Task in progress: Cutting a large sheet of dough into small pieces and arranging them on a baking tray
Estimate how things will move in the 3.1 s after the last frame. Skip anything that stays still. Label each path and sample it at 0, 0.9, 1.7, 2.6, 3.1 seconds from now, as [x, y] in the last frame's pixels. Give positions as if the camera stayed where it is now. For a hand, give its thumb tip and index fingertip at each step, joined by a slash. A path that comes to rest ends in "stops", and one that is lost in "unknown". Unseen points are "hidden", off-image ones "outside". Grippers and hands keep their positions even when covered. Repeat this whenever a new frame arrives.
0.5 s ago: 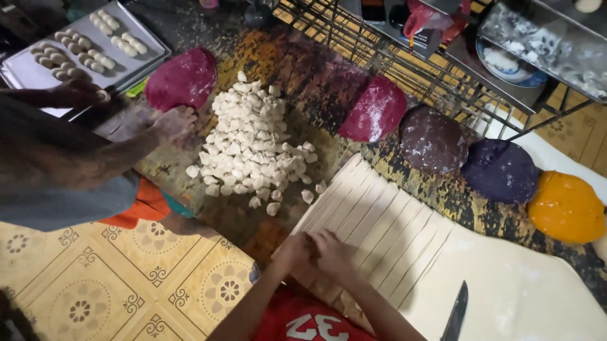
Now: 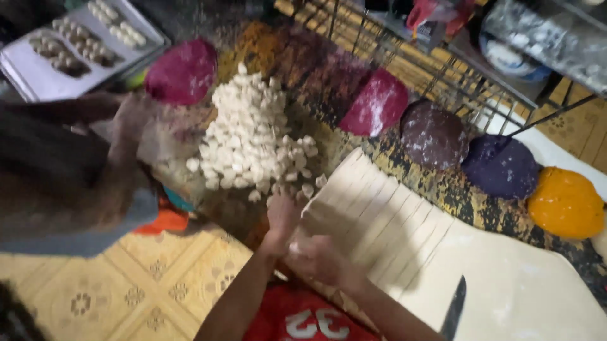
short strip of white dough: [295, 247] [307, 244] [310, 239] hidden hidden
left hand: [305, 195]/[293, 194] [306, 216]/[299, 225] [313, 227]/[304, 237] [315, 253]/[312, 263] [291, 181]/[274, 163]
right hand: [292, 243]/[300, 240] [302, 253]/[307, 258] [315, 253]/[312, 250] [325, 268]/[326, 267] [284, 255]/[297, 267]

